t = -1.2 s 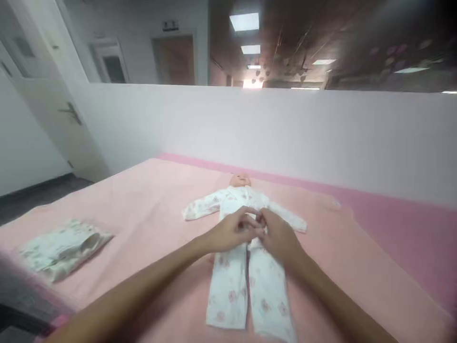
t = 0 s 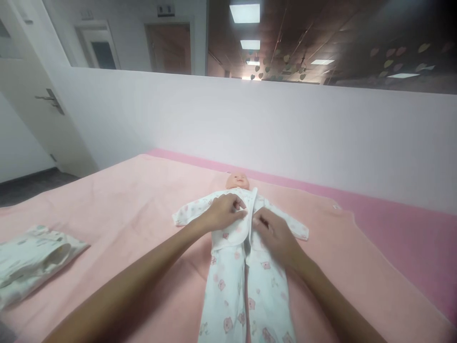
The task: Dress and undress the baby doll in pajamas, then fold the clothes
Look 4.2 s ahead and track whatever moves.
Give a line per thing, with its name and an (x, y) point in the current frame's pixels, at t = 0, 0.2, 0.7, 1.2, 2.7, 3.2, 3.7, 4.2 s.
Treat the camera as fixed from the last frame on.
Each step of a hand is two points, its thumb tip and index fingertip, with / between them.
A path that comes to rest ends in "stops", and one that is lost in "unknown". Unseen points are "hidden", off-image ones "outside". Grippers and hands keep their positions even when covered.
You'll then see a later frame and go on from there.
left hand: (247, 213)/(243, 210) (247, 214)/(244, 216) (252, 227)/(245, 211) (247, 238)/(244, 213) (249, 212)/(244, 215) (252, 213)/(245, 215) (247, 212)/(242, 216) (247, 213)/(244, 216)
right hand: (255, 219)/(259, 229) (258, 214)/(256, 215) (258, 218)/(256, 216) (251, 214)/(259, 221) (251, 214)/(256, 218) (252, 214)/(253, 210) (251, 214)/(251, 211) (252, 214)/(253, 216)

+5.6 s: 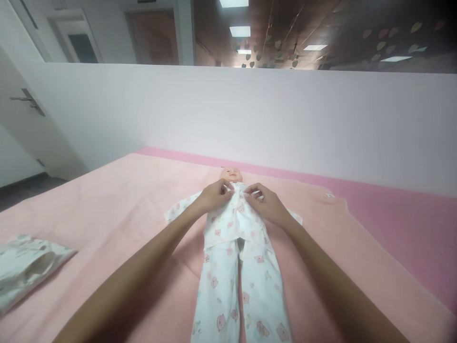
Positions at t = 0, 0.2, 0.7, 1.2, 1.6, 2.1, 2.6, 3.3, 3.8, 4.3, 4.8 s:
left hand: (235, 195)/(233, 192) (238, 195)/(236, 198) (239, 195)/(236, 198) (238, 195)/(233, 198) (238, 195)/(234, 199) (243, 194)/(236, 200) stops
right hand: (246, 196)/(246, 195) (243, 195)/(243, 193) (241, 194)/(240, 191) (240, 194)/(242, 191) (242, 195)/(241, 184) (243, 196)/(239, 182) (241, 193)/(242, 185) (240, 191)/(243, 185) (242, 191)/(242, 189) stops

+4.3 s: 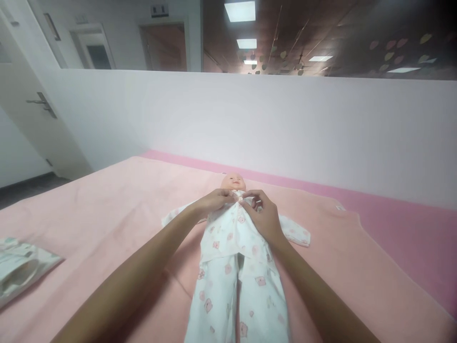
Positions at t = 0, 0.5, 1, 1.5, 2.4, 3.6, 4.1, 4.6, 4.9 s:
left hand: (243, 201)/(237, 204) (245, 200)/(239, 206) (245, 203)/(234, 204) (238, 197)/(233, 193) (236, 188)/(236, 191) (236, 188)/(237, 191) (239, 188)/(234, 190) (239, 191)/(236, 193) (238, 193)/(235, 195)
right hand: (242, 200)/(244, 198) (242, 201)/(244, 199) (241, 199)/(242, 201) (244, 194)/(246, 192) (240, 189)/(241, 190) (238, 191)/(235, 194) (235, 191)/(235, 193) (237, 193)/(237, 193) (238, 193)/(238, 193)

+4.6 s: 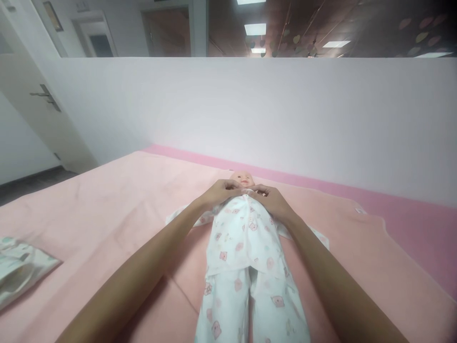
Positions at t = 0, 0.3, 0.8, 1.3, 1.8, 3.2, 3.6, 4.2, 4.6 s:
left hand: (249, 191)/(245, 193) (248, 193)/(244, 195) (245, 193)/(243, 192) (247, 193)/(243, 195) (247, 191)/(244, 193) (247, 199)/(236, 206) (247, 201)/(241, 209) (233, 280)/(234, 247) (207, 263)/(218, 257)
right hand: (246, 193)/(246, 192) (247, 194)/(246, 192) (248, 195)/(247, 192) (250, 191)/(247, 192) (250, 191)/(251, 185) (258, 192)/(258, 196) (257, 192)/(259, 196) (270, 280)/(274, 270) (292, 281)/(282, 279)

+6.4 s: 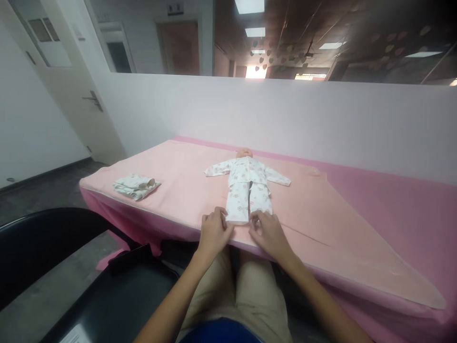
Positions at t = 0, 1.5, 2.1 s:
left hand: (226, 225)/(227, 218) (255, 225)/(256, 221) (257, 230)/(260, 225)
right hand: (254, 225)/(251, 222) (279, 227)/(280, 227) (279, 231)/(281, 231)

